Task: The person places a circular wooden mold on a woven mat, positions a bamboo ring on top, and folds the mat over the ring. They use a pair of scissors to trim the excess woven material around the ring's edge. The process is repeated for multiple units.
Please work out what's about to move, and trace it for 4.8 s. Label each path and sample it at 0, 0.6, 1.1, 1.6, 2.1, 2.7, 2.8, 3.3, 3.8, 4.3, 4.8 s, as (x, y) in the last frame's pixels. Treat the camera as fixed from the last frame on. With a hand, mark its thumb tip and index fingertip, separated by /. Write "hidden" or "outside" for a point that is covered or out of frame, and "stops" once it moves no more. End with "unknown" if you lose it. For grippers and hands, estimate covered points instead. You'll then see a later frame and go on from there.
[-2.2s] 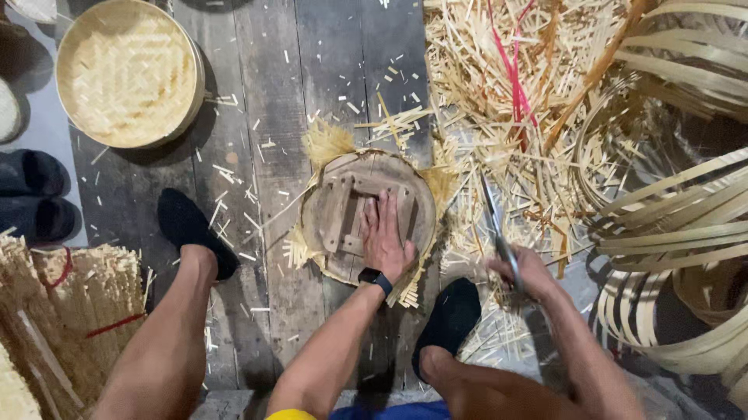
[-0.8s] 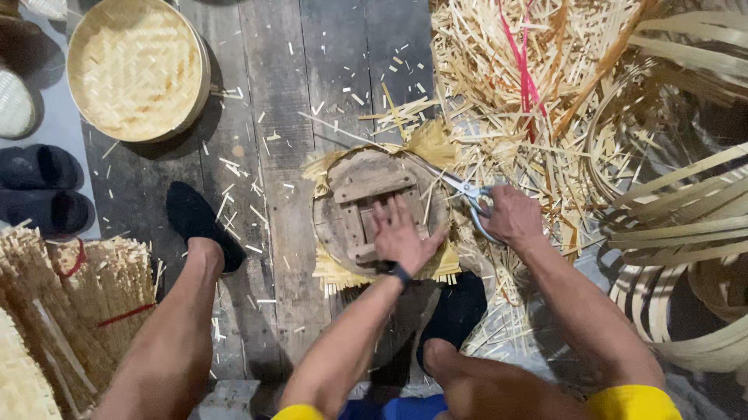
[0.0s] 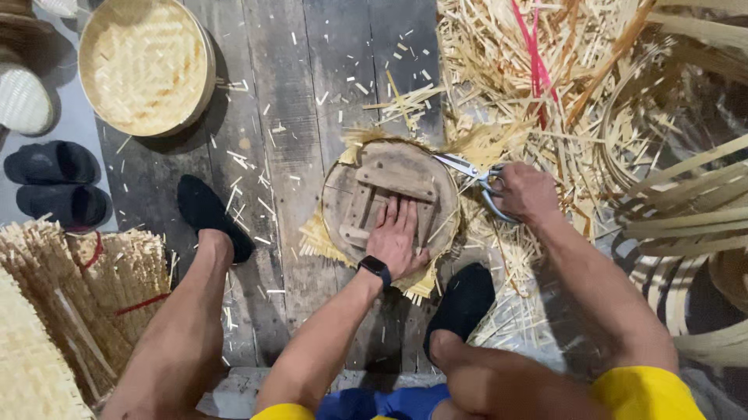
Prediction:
large metal scissors: (483, 177) (448, 158) (452, 166) (445, 165) (450, 163) (479, 171) (471, 170) (441, 163) (442, 159) (447, 168) (459, 170)
round wooden mold: (389, 203) (389, 211) (383, 210) (383, 209) (388, 213) (391, 213) (390, 215) (392, 215) (392, 218) (388, 223) (384, 217)
round woven bamboo tray: (389, 207) (389, 214) (383, 212) (383, 211) (388, 213) (391, 213) (390, 215) (392, 215) (392, 218) (388, 223) (384, 217)
left hand: (425, 254)/(408, 202) (409, 271)/(411, 216) (430, 212)/(376, 179) (430, 224)/(388, 178) (419, 247)/(402, 188) (427, 243)/(392, 197) (436, 222)/(385, 199) (435, 244)/(399, 201) (421, 265)/(404, 209) (397, 272)/(406, 221) (430, 228)/(390, 180)
right hand: (479, 187)/(498, 182) (472, 172)/(483, 153) (464, 182)/(483, 154) (457, 173)/(483, 150) (472, 173)/(482, 161) (481, 182)/(499, 167) (473, 184)/(489, 163) (466, 181)/(486, 160) (461, 180)/(487, 168) (478, 172)/(487, 167) (475, 181)/(485, 170)

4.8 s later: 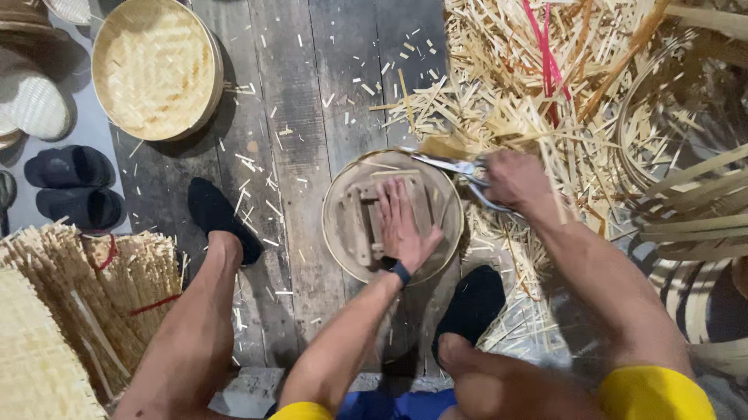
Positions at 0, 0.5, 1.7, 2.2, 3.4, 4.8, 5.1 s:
large metal scissors: (467, 169) (484, 182) (567, 166) stops
round wooden mold: (392, 217) (391, 220) (398, 223) (398, 226) (406, 225) (398, 205) (430, 219)
round woven bamboo tray: (392, 217) (391, 220) (398, 223) (395, 225) (404, 225) (377, 186) (373, 187)
left hand: (438, 227)/(397, 181) (427, 256)/(420, 196) (434, 191)/(431, 169) (429, 175)/(428, 164) (343, 237)/(344, 241) (377, 223)/(359, 193) (380, 188)/(365, 161)
right hand: (484, 179)/(495, 168) (490, 190)/(519, 196) (552, 194)/(560, 198) (454, 218)/(460, 220) (463, 244)/(472, 233) (414, 178)/(402, 180) (492, 188)/(461, 171)

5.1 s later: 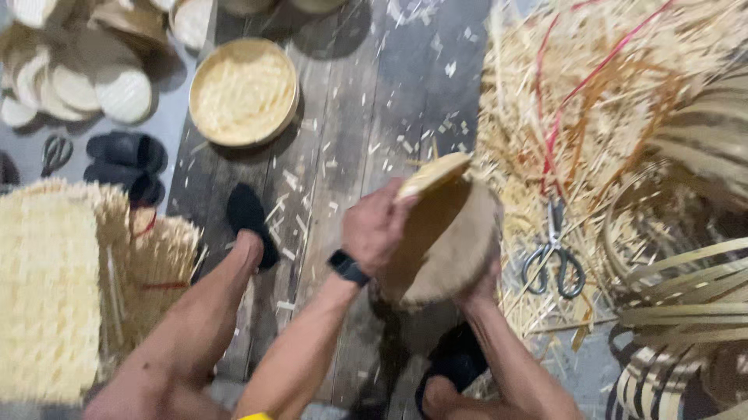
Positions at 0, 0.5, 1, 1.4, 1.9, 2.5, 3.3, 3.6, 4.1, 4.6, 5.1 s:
round wooden mold: (442, 243) (454, 247) (441, 237) (430, 228) (416, 218) stops
round woven bamboo tray: (430, 181) (375, 186) (419, 217) (420, 222) (226, 67) (228, 70) (249, 79) stops
square woven bamboo mat: (37, 294) (37, 294) (37, 294) (37, 294) (37, 294) (37, 294) (3, 282) (89, 140) (422, 226) (429, 224) (471, 232)
left hand: (413, 202)/(404, 179) (291, 186)/(307, 182) (354, 245)/(356, 230) (356, 264)/(376, 257) (251, 135)/(260, 125) (255, 136)/(265, 124) (51, 264)/(56, 276) (145, 230)/(147, 218) (400, 287)/(393, 265) (363, 223)/(357, 219) (425, 280)/(427, 271)
right hand: (494, 234)/(468, 218) (491, 260)/(460, 248) (473, 298)/(463, 296) (458, 306)/(461, 315) (454, 315)/(455, 315) (452, 311)/(449, 310) (452, 299)/(451, 302) (476, 290)/(466, 292) (490, 249)/(494, 251) (445, 254)/(464, 226) (425, 256)/(436, 224)

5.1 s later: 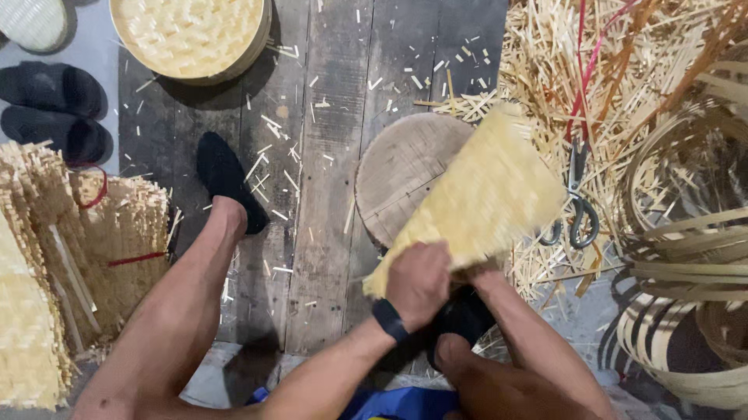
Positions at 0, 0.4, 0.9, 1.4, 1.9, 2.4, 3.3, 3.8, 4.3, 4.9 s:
square woven bamboo mat: (479, 198) (429, 186) (404, 173) (441, 187) stops
thin bamboo ring: hidden hidden hidden outside (509, 74) (475, 137) (393, 73) (371, 63) (406, 23) (427, 201)
left hand: (436, 261)/(439, 251) (361, 193)/(349, 189) (350, 185)/(308, 158) (404, 163)/(385, 133) (349, 148)/(383, 133) (331, 147)/(362, 156) (450, 237)/(445, 198) (433, 244)/(431, 204) (322, 146)/(322, 132) (305, 159)/(335, 164)
right hand: (431, 229)/(443, 194) (428, 230)/(439, 191) outside outside outside/(669, 186) (632, 142)/(619, 106) (474, 169)/(497, 140) (426, 87)/(447, 98) (453, 112)/(461, 118) (523, 174)/(540, 117)

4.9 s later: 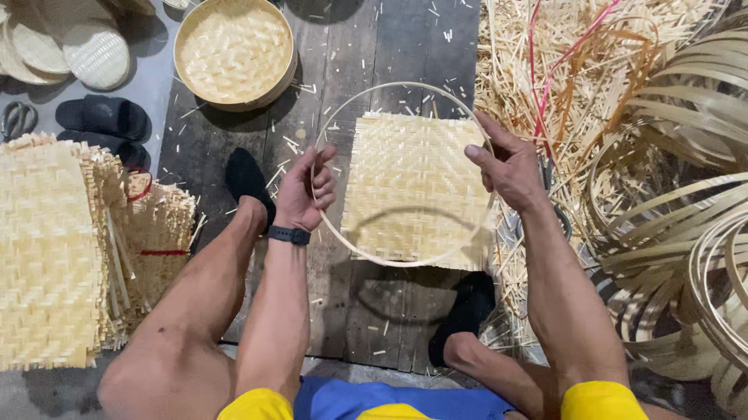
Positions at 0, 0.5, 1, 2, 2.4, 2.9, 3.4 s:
thin bamboo ring: (403, 174) (411, 193) (416, 191) stops
left hand: (311, 148)/(333, 154) (310, 155)/(325, 163) (347, 189)/(341, 178) (352, 208)/(347, 204) (350, 203)/(346, 202) (375, 163)/(367, 150) (413, 138)/(414, 134)
right hand: (471, 151)/(480, 115) (484, 174)/(484, 139) (481, 198)/(489, 190) (477, 207)/(482, 207) (478, 207)/(483, 209) (421, 233)/(446, 196) (398, 222)/(403, 191)

